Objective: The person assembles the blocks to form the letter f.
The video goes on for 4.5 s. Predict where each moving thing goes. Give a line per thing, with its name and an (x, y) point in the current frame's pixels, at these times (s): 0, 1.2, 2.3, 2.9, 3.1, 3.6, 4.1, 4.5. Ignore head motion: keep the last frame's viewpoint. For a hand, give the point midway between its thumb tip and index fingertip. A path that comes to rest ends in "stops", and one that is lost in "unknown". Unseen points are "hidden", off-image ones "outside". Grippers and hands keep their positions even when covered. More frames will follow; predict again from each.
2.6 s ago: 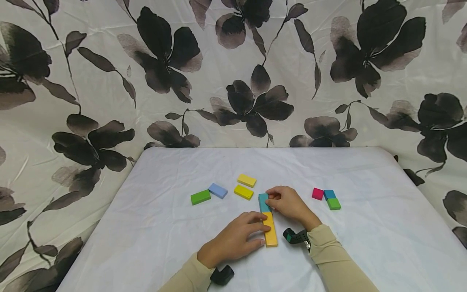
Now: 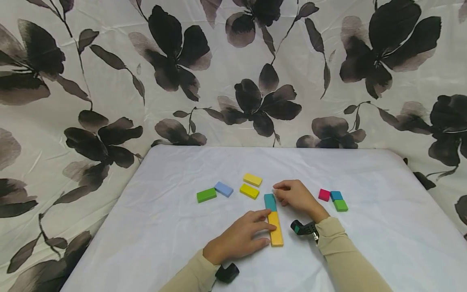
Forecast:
right hand: (266, 189) (261, 183) (247, 177) stops

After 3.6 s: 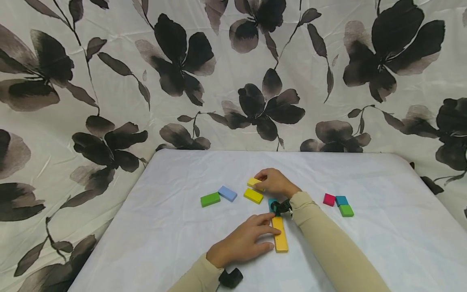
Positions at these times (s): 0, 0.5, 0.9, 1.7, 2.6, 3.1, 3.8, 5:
pale yellow rectangular block: (256, 184) (256, 184) (258, 183) (264, 182) (270, 184) (273, 187) (279, 191) (285, 192)
right hand: (248, 182) (248, 182) (250, 181) (256, 179) (261, 181) (263, 184) (269, 188) (275, 190)

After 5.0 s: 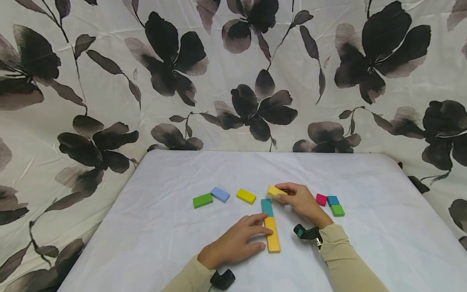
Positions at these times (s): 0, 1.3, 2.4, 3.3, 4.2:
pale yellow rectangular block: (277, 193) (283, 197) (282, 202) stops
right hand: (267, 190) (273, 195) (272, 201) stops

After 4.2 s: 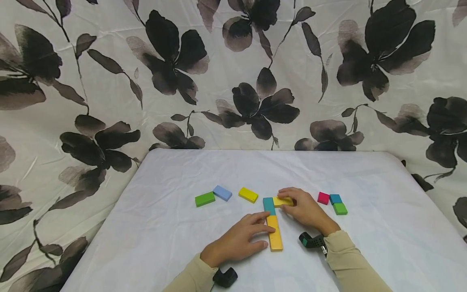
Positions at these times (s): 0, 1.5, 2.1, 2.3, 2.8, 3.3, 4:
left hand: (265, 235) (264, 234) (263, 231) (263, 230) (263, 228) (262, 229) (257, 218)
right hand: (272, 201) (266, 217) stops

